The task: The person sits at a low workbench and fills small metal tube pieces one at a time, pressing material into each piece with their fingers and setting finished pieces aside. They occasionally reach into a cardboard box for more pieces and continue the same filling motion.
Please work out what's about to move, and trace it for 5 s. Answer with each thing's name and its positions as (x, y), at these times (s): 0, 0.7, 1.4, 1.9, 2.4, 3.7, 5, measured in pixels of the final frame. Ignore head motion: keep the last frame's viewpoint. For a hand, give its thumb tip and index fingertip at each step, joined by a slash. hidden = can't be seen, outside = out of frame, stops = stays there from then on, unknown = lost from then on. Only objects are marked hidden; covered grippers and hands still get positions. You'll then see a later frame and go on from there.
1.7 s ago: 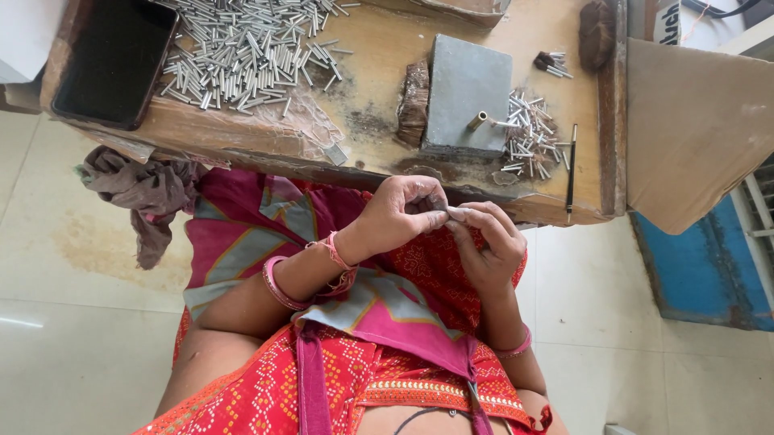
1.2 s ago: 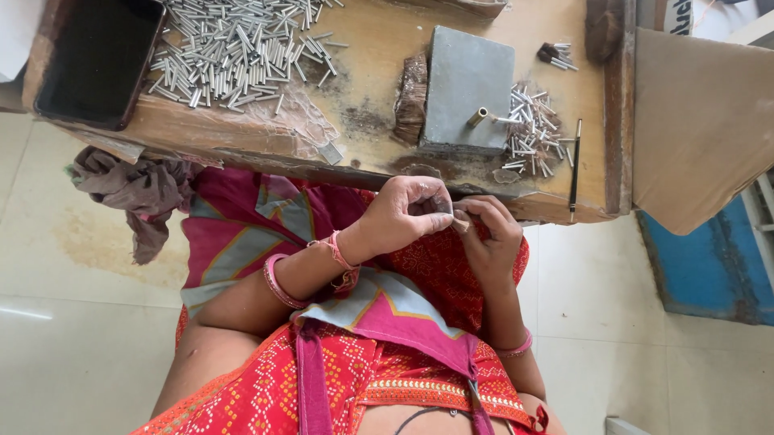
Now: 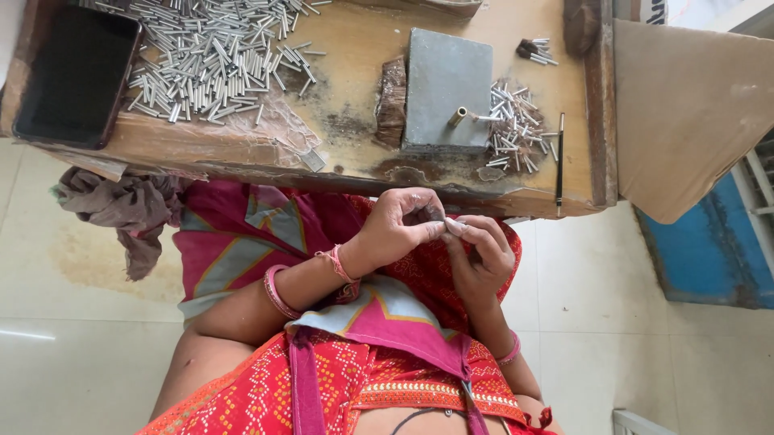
small silver metal tube: (446, 224) (453, 226) (454, 224) (455, 220) (461, 216) hidden hidden
left hand: (440, 226)/(437, 222) (445, 233)/(443, 230) (447, 232)/(444, 229) (451, 225)/(447, 225) (458, 216)/(456, 220) (309, 69)/(308, 42) (392, 177)/(395, 164)
right hand: (444, 231)/(454, 224) (456, 228)/(462, 225) (458, 227)/(462, 225) (461, 221)/(463, 218) (471, 217)/(469, 212) (497, 163)/(503, 162) (428, 173)/(420, 171)

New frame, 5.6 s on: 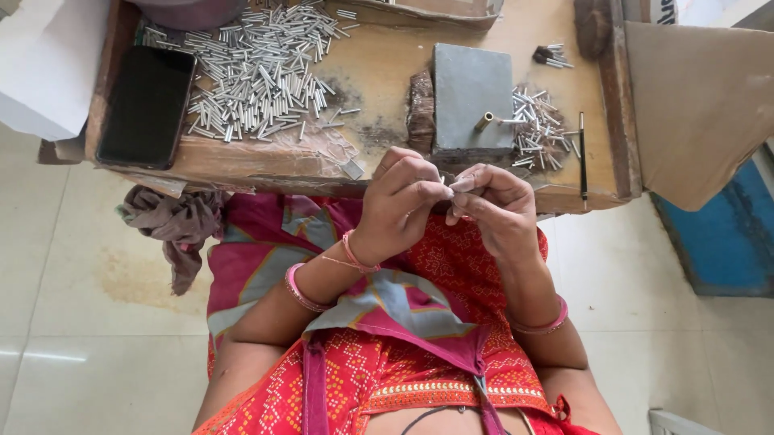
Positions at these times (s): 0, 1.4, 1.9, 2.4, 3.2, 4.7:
small silver metal tube: (446, 185) (457, 200) (464, 207) (469, 215) (475, 220) (486, 217)
left hand: (439, 194)/(446, 189) (450, 205)/(441, 201) (454, 211)/(446, 205) (460, 214)/(455, 218) (470, 225)/(458, 223) (480, 218)/(470, 225)
right hand: (462, 197)/(461, 186) (469, 204)/(470, 199) (461, 214)/(470, 193) (474, 221)/(483, 205) (478, 221)/(485, 218) (484, 222)/(491, 216)

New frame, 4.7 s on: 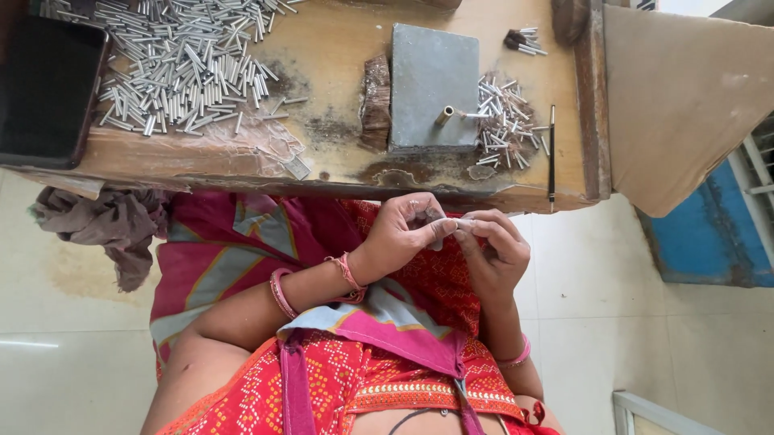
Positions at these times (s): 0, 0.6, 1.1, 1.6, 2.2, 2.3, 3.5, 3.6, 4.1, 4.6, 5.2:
small silver metal tube: (458, 224) (470, 240) (474, 246) (472, 244) (468, 241) (468, 240) (468, 240) (469, 239) (467, 237) (473, 243) (473, 245)
left hand: (452, 225)/(442, 231) (463, 242)/(449, 248) (468, 249)/(457, 253) (465, 247)/(453, 251) (467, 247)/(448, 247) (467, 246)/(447, 246) (467, 247)/(452, 248) (466, 244)/(453, 246) (466, 242)/(449, 244) (471, 247)/(455, 241) (468, 248)/(451, 243)
right hand: (457, 229)/(464, 223) (466, 246)/(474, 242) (468, 251)/(477, 246) (467, 248)/(475, 244) (466, 244)/(469, 242) (465, 242)/(468, 240) (472, 244)/(476, 239) (471, 244)/(478, 239) (469, 241)/(475, 239) (470, 245)/(478, 243) (467, 249)/(475, 247)

